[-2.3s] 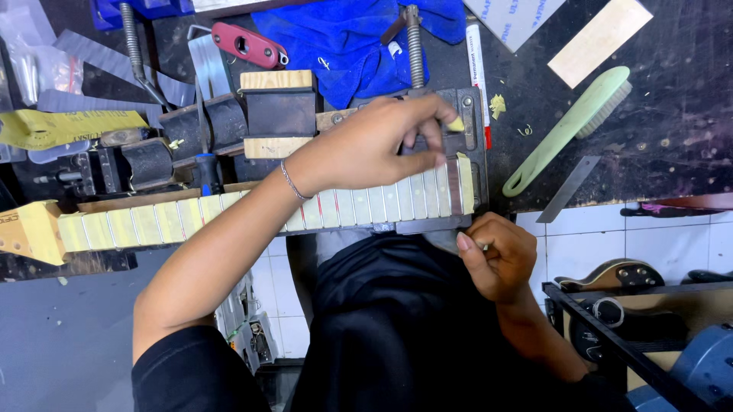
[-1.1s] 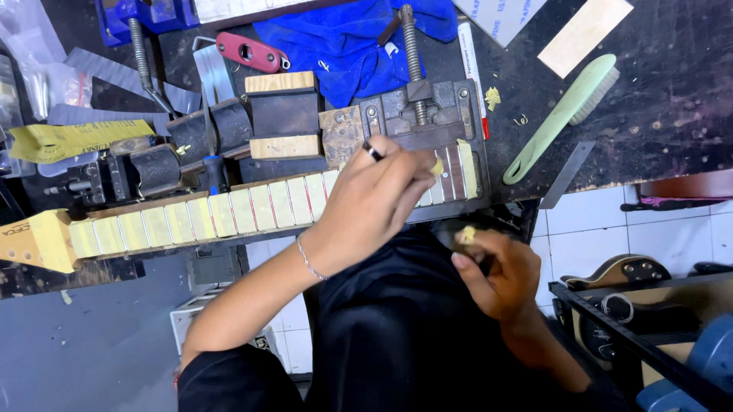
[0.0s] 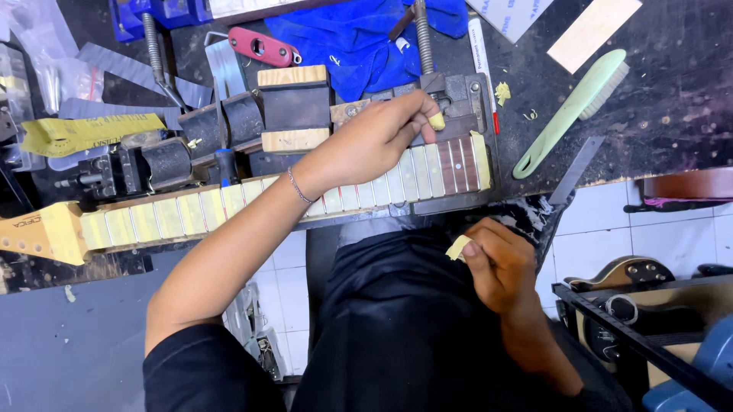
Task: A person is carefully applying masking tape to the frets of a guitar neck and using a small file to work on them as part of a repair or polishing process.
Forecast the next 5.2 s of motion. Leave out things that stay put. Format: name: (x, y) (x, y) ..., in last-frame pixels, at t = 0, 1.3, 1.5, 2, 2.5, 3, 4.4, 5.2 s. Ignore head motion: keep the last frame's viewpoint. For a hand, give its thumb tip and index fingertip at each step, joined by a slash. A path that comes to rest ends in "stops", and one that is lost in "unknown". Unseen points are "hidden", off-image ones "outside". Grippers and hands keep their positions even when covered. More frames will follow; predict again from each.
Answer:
crumpled wad of yellow masking tape: (458, 247) (433, 237) (419, 252) (381, 260) (378, 271) (429, 259) (463, 198) (418, 265)
strip of yellow masking tape: (434, 169) (433, 210) hidden hidden hidden hidden hidden hidden
left hand: (413, 127)/(433, 127) (419, 235)/(415, 239) (430, 260)/(414, 231) (376, 252)/(387, 224) (404, 282)/(371, 212) (402, 149)/(412, 127) (408, 162)/(394, 146) (429, 273)/(424, 240)
right hand: (469, 236)/(464, 261) (428, 236)/(426, 222) (429, 260)/(428, 254) (393, 274)/(383, 250) (394, 274)/(387, 263) (437, 243)/(441, 261) (457, 231)/(466, 191) (428, 264)/(421, 273)

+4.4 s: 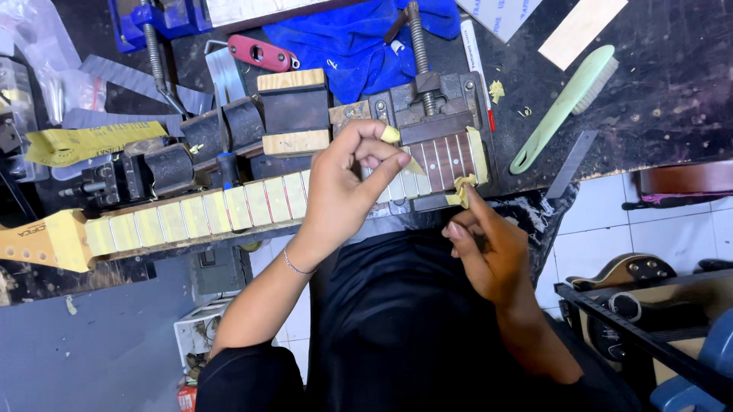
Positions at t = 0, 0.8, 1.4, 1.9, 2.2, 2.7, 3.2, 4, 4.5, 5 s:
crumpled wad of yellow masking tape: (462, 191) (425, 255) (409, 258) (394, 256) (466, 238) (605, 153) (570, 120) stops
strip of yellow masking tape: (409, 183) (409, 183) (409, 183) (409, 183) (409, 183) (409, 183) (409, 183) (403, 170) (402, 167) (406, 180)
left hand: (407, 158)/(393, 142) (431, 267)/(425, 234) (389, 267)/(394, 259) (392, 272)/(356, 221) (404, 255)/(401, 224) (379, 118)/(398, 126) (378, 126)/(408, 125) (397, 141)/(411, 123) (390, 114)/(400, 99) (406, 161)/(411, 131)
right hand: (458, 225)/(465, 186) (430, 258)/(423, 267) (399, 276)/(396, 264) (378, 276)/(373, 257) (468, 232)/(459, 233) (575, 142)/(615, 107) (547, 137)/(566, 111) (537, 170)/(532, 158) (534, 176)/(530, 163) (458, 207)/(456, 185)

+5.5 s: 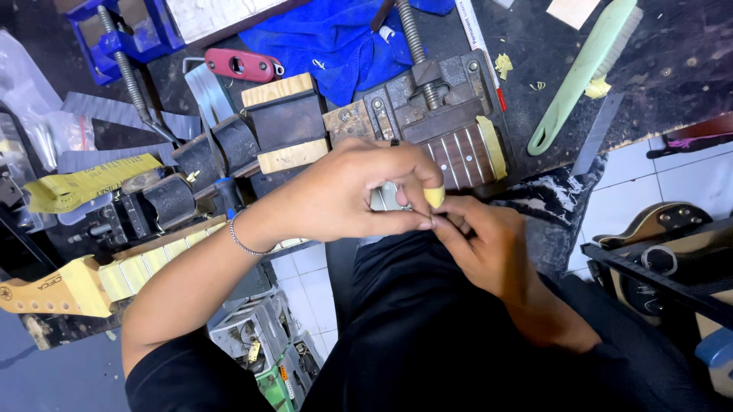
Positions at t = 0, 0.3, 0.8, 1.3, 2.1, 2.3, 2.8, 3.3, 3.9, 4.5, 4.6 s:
strip of yellow masking tape: (435, 214) (438, 229) (475, 159) stops
left hand: (432, 222)/(429, 196) (448, 221)/(438, 190) (467, 121)/(472, 99) (475, 118)/(474, 101) (476, 118)/(467, 104) (476, 117)/(467, 104) (476, 116)/(468, 102) (474, 114)/(466, 103) (478, 118)/(471, 99) stops
right hand: (435, 219)/(433, 206) (439, 238)/(443, 236) (492, 188)/(484, 201) (495, 185)/(487, 200) (494, 186)/(486, 200) (494, 186)/(489, 198) (492, 189)/(486, 195) stops

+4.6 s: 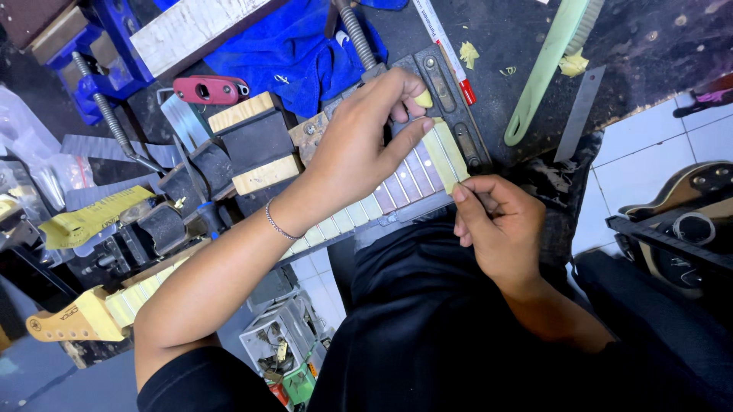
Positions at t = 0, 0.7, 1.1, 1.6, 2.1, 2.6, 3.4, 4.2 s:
strip of yellow masking tape: (440, 161) (442, 166) (448, 170) (446, 168) (447, 170) (441, 163) (564, 77) (510, 73)
left hand: (427, 122)/(415, 110) (420, 126)/(435, 116) (424, 141)/(443, 143) (424, 141)/(440, 146) (430, 143)/(444, 150) (428, 130)/(423, 109) (380, 124)/(375, 106) (324, 174)/(346, 153)
right hand: (457, 189)/(453, 194) (457, 192)/(453, 195) (457, 193)/(453, 194) (458, 191)/(454, 196) (458, 191)/(456, 195) (457, 192)/(454, 197) (586, 66)/(591, 86) (528, 61)/(520, 53)

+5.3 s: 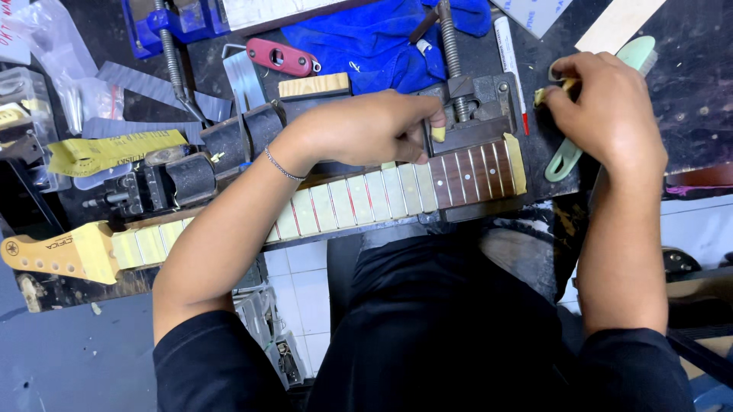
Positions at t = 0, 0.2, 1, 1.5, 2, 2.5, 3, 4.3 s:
crumpled wad of yellow masking tape: (555, 89) (550, 81) (559, 87) (559, 87) (559, 87) (548, 75) (596, 83) (593, 90)
strip of yellow masking tape: (426, 187) (426, 187) (426, 187) (432, 205) (556, 180) (545, 62) (608, 64) hidden
left hand: (422, 160)/(432, 134) (420, 160)/(427, 136) (419, 160)/(429, 139) (432, 194)/(443, 170) (409, 154)/(406, 137) (407, 165)/(411, 145) (409, 166)/(415, 149) (407, 167)/(413, 157)
right hand: (559, 88)/(558, 73) (561, 64)/(572, 80) (578, 151)/(569, 188) (440, 217)/(457, 181) (569, 172)/(557, 183) (555, 93)/(558, 84) (604, 74)/(598, 86) (554, 72)/(560, 108)

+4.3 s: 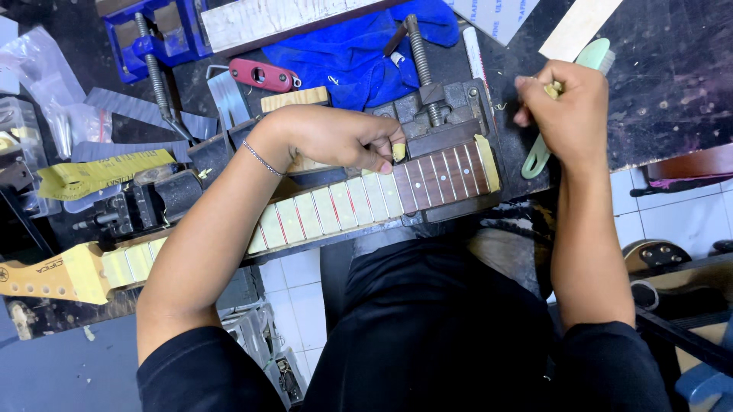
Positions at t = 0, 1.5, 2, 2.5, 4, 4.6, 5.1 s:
crumpled wad of yellow masking tape: (553, 89) outside outside outside (554, 66) (554, 85) hidden
left hand: (386, 172)/(391, 162) (399, 161)/(393, 157) (411, 160)/(409, 153) (401, 158)/(395, 149) (404, 151)/(394, 155) (404, 151)/(393, 156) (392, 158)/(399, 156)
right hand: (518, 75)/(526, 108) outside unknown

